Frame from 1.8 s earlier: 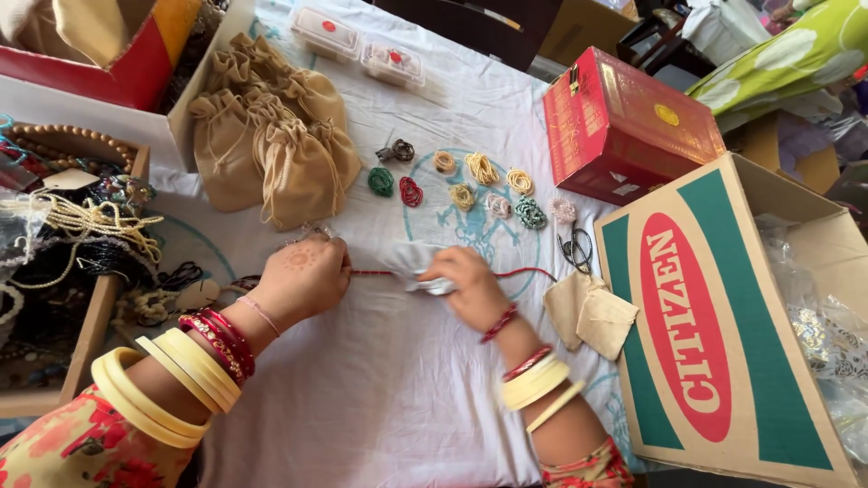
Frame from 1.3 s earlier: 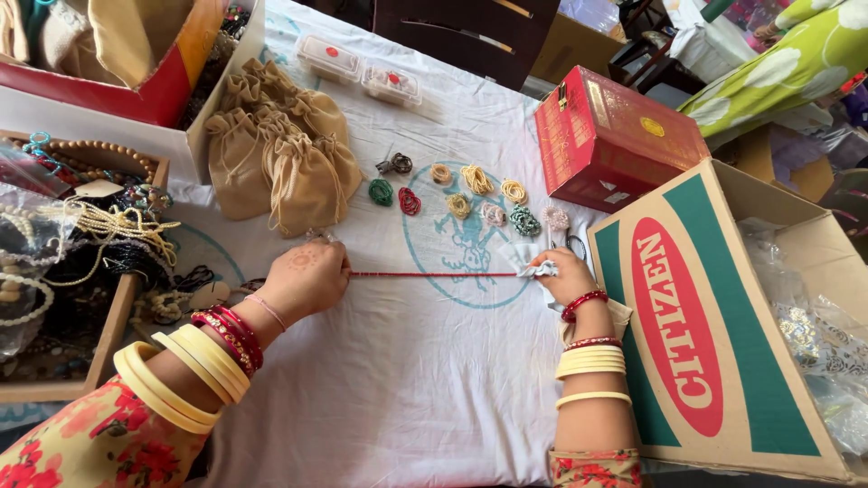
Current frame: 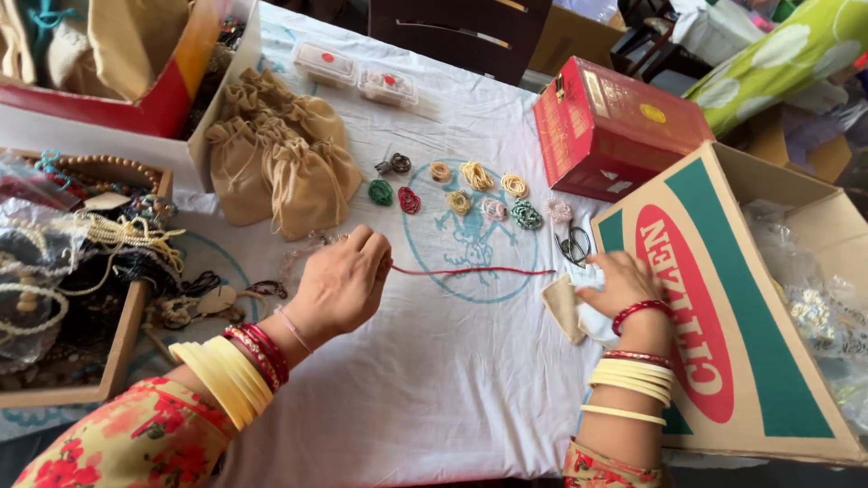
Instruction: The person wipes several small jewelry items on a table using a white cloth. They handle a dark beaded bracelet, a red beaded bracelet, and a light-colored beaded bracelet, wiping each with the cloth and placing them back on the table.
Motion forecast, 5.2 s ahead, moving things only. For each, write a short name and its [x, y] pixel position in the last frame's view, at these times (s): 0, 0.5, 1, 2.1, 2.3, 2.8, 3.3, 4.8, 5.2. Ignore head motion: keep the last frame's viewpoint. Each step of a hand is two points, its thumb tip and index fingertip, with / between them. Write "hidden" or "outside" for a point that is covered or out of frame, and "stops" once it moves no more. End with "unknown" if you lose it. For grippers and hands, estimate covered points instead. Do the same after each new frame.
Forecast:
red beaded strand: [461, 271] [457, 299] [411, 317] [436, 303] [433, 302] [418, 291] [425, 279] [424, 305] [426, 307]
white wiping cloth: [594, 301] [583, 324] stops
left hand: [383, 263]/[379, 258] [400, 270]/[410, 281] [401, 269]/[411, 265] [422, 307]/[432, 298] [426, 307]/[433, 309] [412, 283]/[422, 270] [414, 290]/[431, 279] [420, 312]/[420, 314] [421, 302]/[417, 315]
right hand: [583, 291]/[589, 260] [430, 317]/[412, 311] [407, 341]/[403, 322] [447, 297]/[445, 302] [450, 289]/[443, 302] [418, 315]/[426, 313] [429, 296]/[432, 283] [417, 325]/[419, 298] [411, 324]/[421, 300]

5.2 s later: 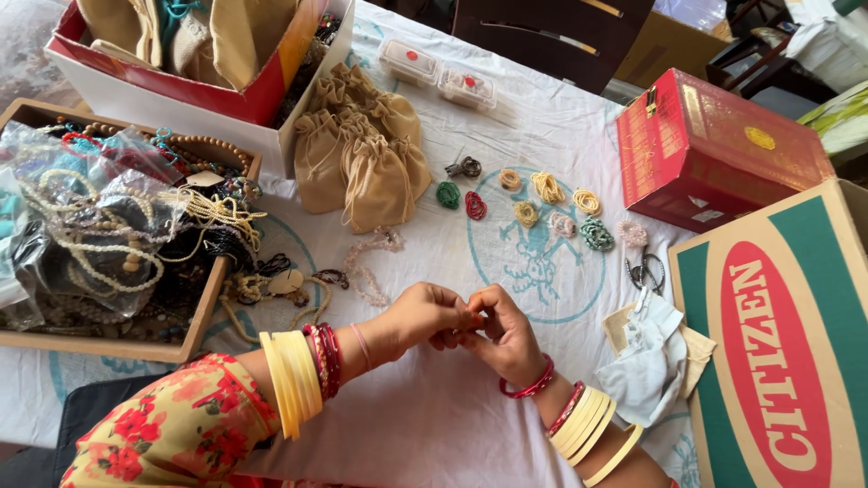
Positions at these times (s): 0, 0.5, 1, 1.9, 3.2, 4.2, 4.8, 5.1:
red beaded strand: [477, 321] [459, 316] [468, 317] [459, 314] [464, 308] [476, 284] [489, 159] [485, 169]
left hand: [473, 314]/[467, 327] [469, 311]/[461, 321] [474, 313]/[466, 307] [470, 316]/[475, 305] [468, 305]/[471, 301] [478, 304]/[462, 287] stops
right hand: [461, 338]/[473, 313] [472, 327]/[471, 308] [472, 317]/[472, 304] [482, 313]/[486, 305] [474, 311]/[488, 292] [502, 286]/[496, 270] [506, 159]/[505, 154] [536, 145]/[539, 132]

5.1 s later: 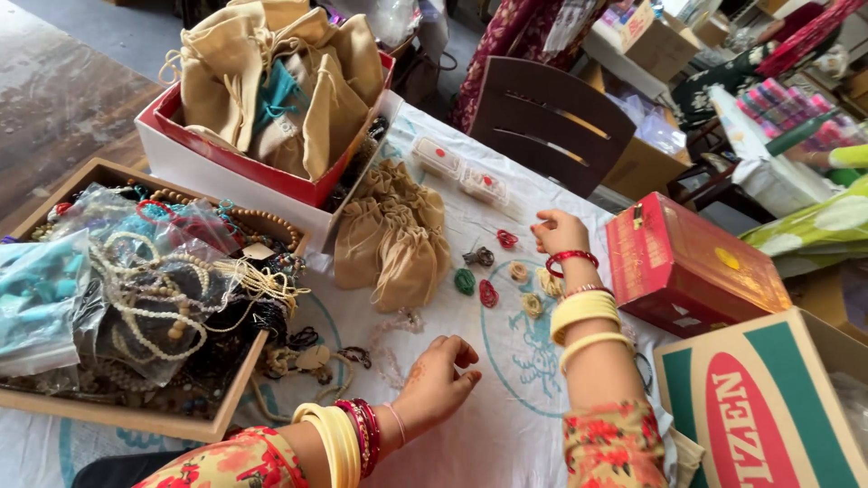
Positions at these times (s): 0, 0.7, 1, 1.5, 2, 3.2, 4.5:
white wiping cloth: [656, 413] [656, 413] [656, 413] [638, 430] [598, 410] stops
pale pink beaded strand: [391, 344] [391, 344] [391, 344] [400, 350] [540, 415] [513, 400] [531, 403]
left hand: [477, 374]/[471, 361] [482, 398]/[486, 394] [418, 305]/[414, 292] [389, 331]/[382, 327] [528, 398]/[530, 394] [515, 379]/[523, 386] [491, 408]/[502, 386]
right hand: [535, 226]/[537, 214] [597, 360]/[607, 344] [590, 385]/[606, 364] [605, 407]/[609, 393] [565, 443]/[563, 382] [522, 443]/[507, 425] [510, 443]/[503, 432]

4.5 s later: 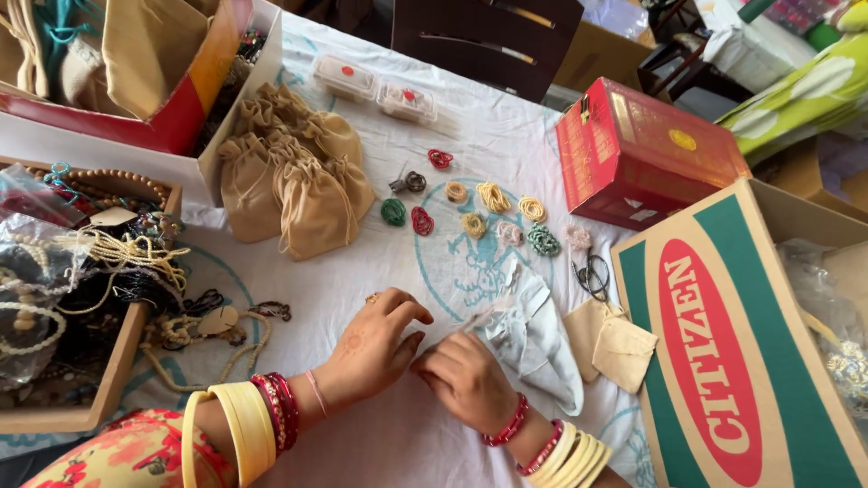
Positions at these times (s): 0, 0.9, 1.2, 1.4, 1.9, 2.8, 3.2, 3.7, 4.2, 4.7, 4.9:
white wiping cloth: [532, 333] [444, 331] [498, 297] [423, 342] [460, 307] [487, 306] [464, 317] [494, 295] [527, 300] [465, 308] [513, 297]
pale pink beaded strand: [464, 327] [426, 356] [446, 333] [450, 334] [445, 340] [438, 342] [426, 335] [439, 319] [451, 325] [436, 335] [442, 325]
left hand: [416, 337]/[425, 314] [404, 369]/[398, 352] [403, 370]/[396, 353] [404, 372]/[394, 353] [415, 357]/[400, 352] [394, 340]/[383, 320] [409, 318]/[407, 303] [387, 321]/[384, 288] [396, 353]/[385, 339] [408, 341]/[395, 331] [395, 343]/[384, 331]
right hand: [447, 368]/[436, 358] [464, 340]/[449, 338] [512, 310]/[502, 299] [434, 373]/[423, 354] [485, 325]/[468, 315] [506, 326]/[487, 318] [445, 343]/[430, 318] [499, 309]/[489, 295] [522, 308]/[500, 305] [478, 314]/[454, 309] [513, 301]/[496, 289]

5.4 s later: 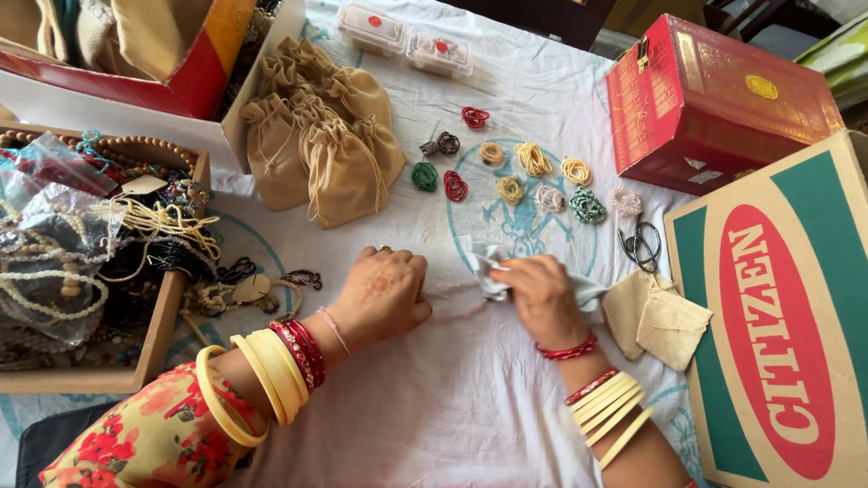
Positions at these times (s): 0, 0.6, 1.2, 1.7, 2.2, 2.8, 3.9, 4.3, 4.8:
white wiping cloth: [513, 274] [489, 276] [490, 275] [532, 262] [521, 265] [508, 268] [531, 273] [496, 297] [516, 292]
left hand: [420, 302]/[413, 291] [431, 296]/[426, 282] [442, 293]/[441, 269] [424, 304]/[407, 290] [422, 288]/[415, 280] [436, 291]/[429, 284] [411, 286]/[400, 275] [446, 290]/[437, 275] [437, 283]/[430, 275]
right hand: [516, 280]/[495, 273] [490, 289]/[470, 278] [477, 294]/[458, 273] [529, 270]/[518, 253] [515, 279]/[502, 270] [493, 288]/[474, 277] [528, 286]/[516, 275] [493, 296]/[487, 284] [450, 303]/[454, 278]

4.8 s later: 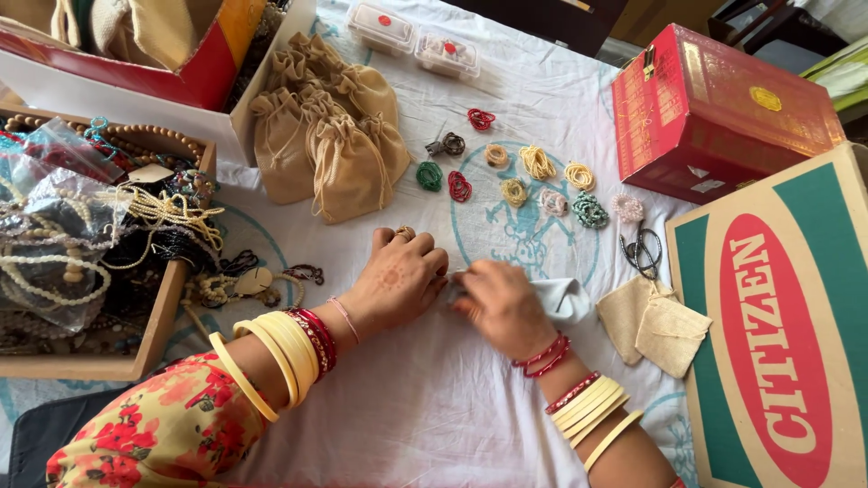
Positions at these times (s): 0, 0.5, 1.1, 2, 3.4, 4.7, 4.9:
white wiping cloth: [522, 294] [559, 290] [568, 294] [590, 297] [594, 297] [483, 354] [512, 340]
pale pink beaded strand: [472, 291] [480, 291] [482, 298] [485, 297] [498, 303] [445, 286] [476, 293]
left hand: [444, 282]/[437, 275] [428, 295]/[419, 288] [430, 303]/[421, 292] [423, 290]/[416, 282] [446, 289]/[453, 262] [485, 330]/[495, 329] [478, 317]/[469, 295]
right hand: [456, 303]/[461, 278] [546, 290]/[529, 275] [536, 280]/[528, 269] [560, 283]/[552, 275] [641, 272]/[664, 248] [499, 362]/[487, 306] [539, 333]/[517, 315]

